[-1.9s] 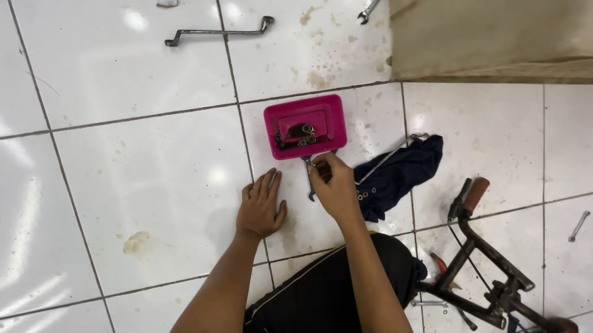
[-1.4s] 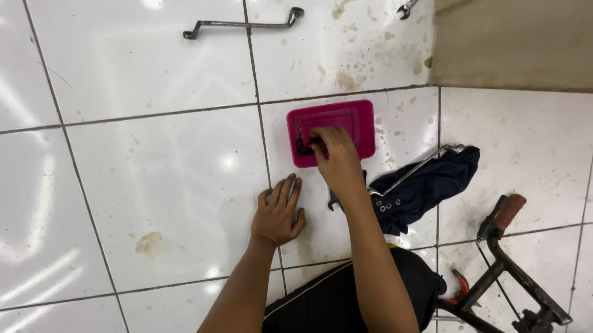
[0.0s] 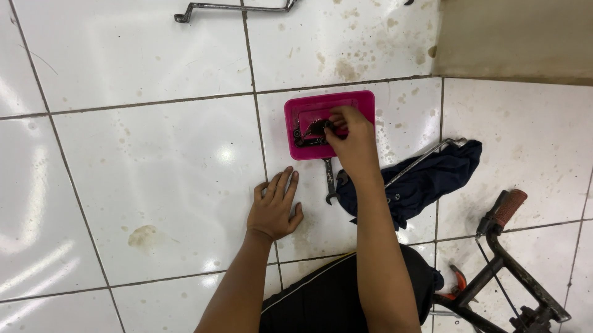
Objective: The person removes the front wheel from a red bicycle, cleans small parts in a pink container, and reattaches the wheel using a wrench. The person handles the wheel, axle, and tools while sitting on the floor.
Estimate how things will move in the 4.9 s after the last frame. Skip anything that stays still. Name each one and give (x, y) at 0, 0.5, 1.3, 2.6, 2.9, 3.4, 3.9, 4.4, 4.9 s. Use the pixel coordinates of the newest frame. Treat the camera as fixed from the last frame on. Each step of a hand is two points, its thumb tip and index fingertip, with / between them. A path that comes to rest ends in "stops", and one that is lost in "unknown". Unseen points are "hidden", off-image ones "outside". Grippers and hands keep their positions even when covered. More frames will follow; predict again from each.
dark metal cone nut: (330, 127) (338, 122) (361, 171) hidden hidden hidden hidden hidden hidden
small metal nut: hidden (299, 143) (299, 143) hidden hidden (294, 133) (313, 124) (354, 170) hidden
right hand: (325, 131)/(330, 113) (335, 126)/(348, 105) (357, 172)/(357, 165) (301, 141)/(299, 122) (299, 138)/(297, 122) (292, 139)/(289, 123) (316, 125)/(322, 107) (359, 174)/(368, 160) (331, 138)/(332, 122)

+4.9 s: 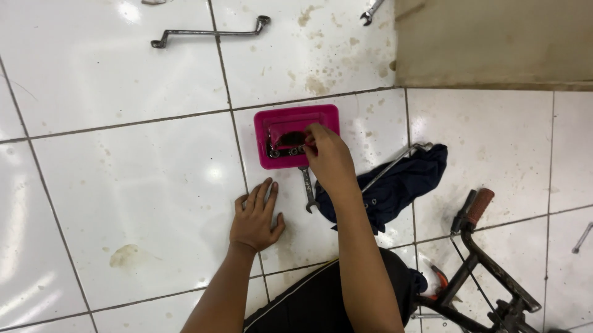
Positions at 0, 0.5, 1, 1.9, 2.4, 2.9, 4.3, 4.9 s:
small metal nut: (302, 149) (302, 147) (310, 143) (342, 158) hidden hidden hidden hidden
small metal nut: (275, 154) (275, 154) (275, 154) (275, 154) (273, 148) (276, 150) (324, 171) hidden
right hand: (307, 148)/(306, 132) (302, 148)/(309, 136) (309, 150)/(316, 138) (340, 162)/(344, 156) (277, 152)/(274, 141) (279, 155)/(273, 145) (322, 173)/(326, 173) (303, 182)/(310, 185)

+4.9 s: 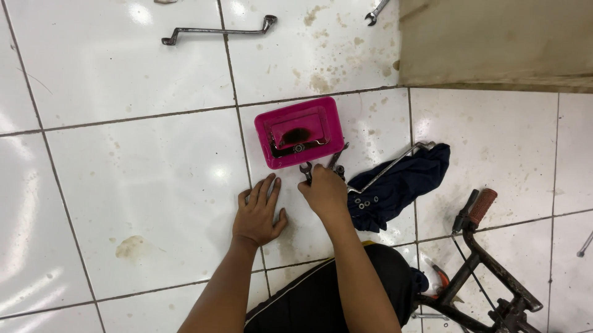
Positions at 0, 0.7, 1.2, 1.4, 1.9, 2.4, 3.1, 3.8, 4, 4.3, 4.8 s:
pink plastic container: (299, 132) (299, 132) (297, 134) (296, 131) (300, 120) (296, 117) (297, 114) (305, 147) (301, 154) stops
double open-end steel wrench: (309, 179) (294, 129) (296, 138) (300, 137) (308, 135) (307, 130) (306, 124) (320, 142) (314, 150) (313, 149) (317, 142)
right hand: (307, 180)/(314, 183) (318, 130)/(316, 129) (310, 142)/(307, 140) (311, 140)/(309, 140) (307, 137)/(312, 143) (310, 133)/(315, 137) (305, 125)/(309, 131) (321, 140)/(325, 142) (314, 148)/(318, 151) (312, 146)/(317, 149) (316, 142)/(322, 150)

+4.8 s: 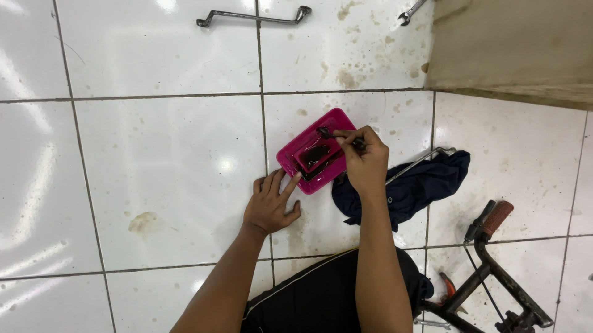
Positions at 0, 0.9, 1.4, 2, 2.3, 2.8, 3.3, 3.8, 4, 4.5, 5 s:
double open-end steel wrench: (341, 138) (383, 151) (386, 146) stops
long offset ring wrench: (406, 169) (406, 169) (406, 169) (406, 169) (406, 169) (406, 169) (417, 169) (431, 168) stops
round metal nut: hidden (304, 139) (312, 139) (321, 139) (328, 139) (368, 174) hidden hidden hidden hidden hidden
left hand: (297, 200)/(303, 171) (301, 201)/(294, 170) (301, 201)/(298, 168) (301, 199)/(300, 169) (302, 199)/(301, 173) (303, 197)/(291, 192) stops
right hand: (339, 138)/(345, 146) (383, 147)/(401, 140) (306, 142)/(304, 133) (296, 141)/(301, 130) (324, 143)/(334, 133) (366, 180)/(372, 168) (385, 184)/(390, 195) (407, 188)/(412, 189) (363, 183)/(364, 174) (368, 169)/(368, 156) (368, 178)/(371, 165)

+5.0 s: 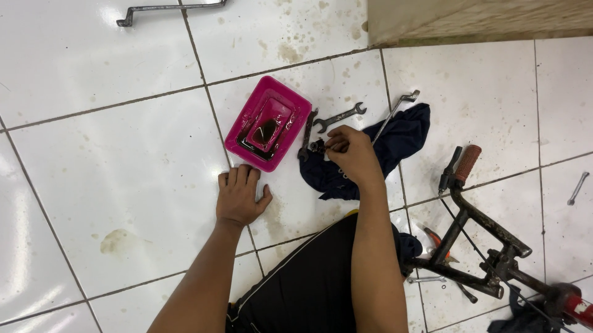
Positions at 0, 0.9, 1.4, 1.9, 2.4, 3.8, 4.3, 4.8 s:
right hand: (326, 152)/(327, 138) (316, 148)/(317, 134) (318, 147)/(321, 131) (324, 134)/(319, 121) (312, 140)/(313, 126) (310, 151)/(309, 134) (321, 141)/(325, 125) (320, 145)/(322, 127)

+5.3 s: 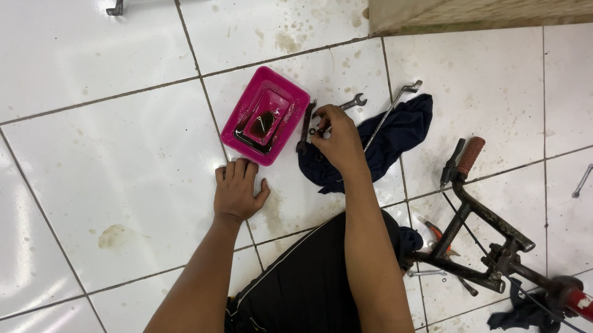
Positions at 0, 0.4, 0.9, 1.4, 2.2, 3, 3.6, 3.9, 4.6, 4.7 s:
left hand: (264, 179)/(254, 173) (264, 180)/(255, 173) (264, 181)/(255, 174) (271, 188)/(264, 182) (316, 174)/(314, 171) (333, 190)/(342, 179) (333, 185)/(337, 182) (332, 185)/(338, 174) (329, 185)/(333, 178) (329, 185)/(333, 178)
right hand: (316, 134)/(316, 116) (312, 137)/(309, 118) (319, 139)/(324, 123) (336, 179)/(341, 161) (356, 171)/(352, 166) (343, 188)/(340, 180) (345, 182)/(341, 177) (340, 183)/(338, 178) stops

